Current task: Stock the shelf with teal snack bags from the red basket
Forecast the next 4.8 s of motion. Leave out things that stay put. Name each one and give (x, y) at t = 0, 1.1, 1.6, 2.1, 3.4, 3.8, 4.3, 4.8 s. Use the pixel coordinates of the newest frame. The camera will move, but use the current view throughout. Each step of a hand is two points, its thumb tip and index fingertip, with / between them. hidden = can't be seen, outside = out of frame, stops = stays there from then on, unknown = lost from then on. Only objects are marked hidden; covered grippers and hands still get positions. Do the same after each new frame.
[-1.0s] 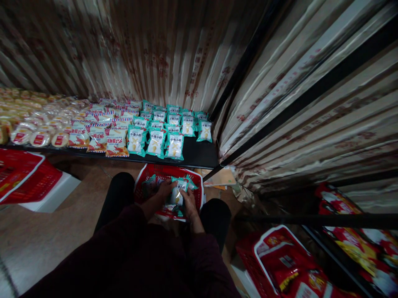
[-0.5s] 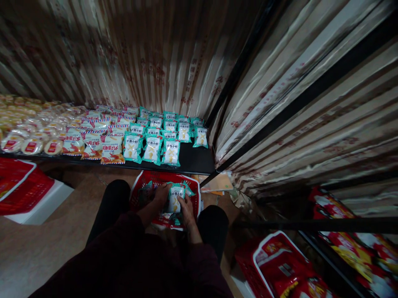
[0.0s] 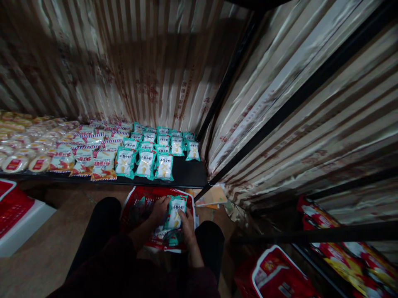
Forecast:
teal snack bag: (176, 213) (187, 199) (188, 189) (189, 181) (196, 164) (197, 161) stops
right hand: (179, 209)/(179, 206) (190, 197)/(189, 195) (193, 189)/(192, 185) (195, 188)/(197, 182) (201, 170)/(202, 165) (202, 166)/(202, 162) stops

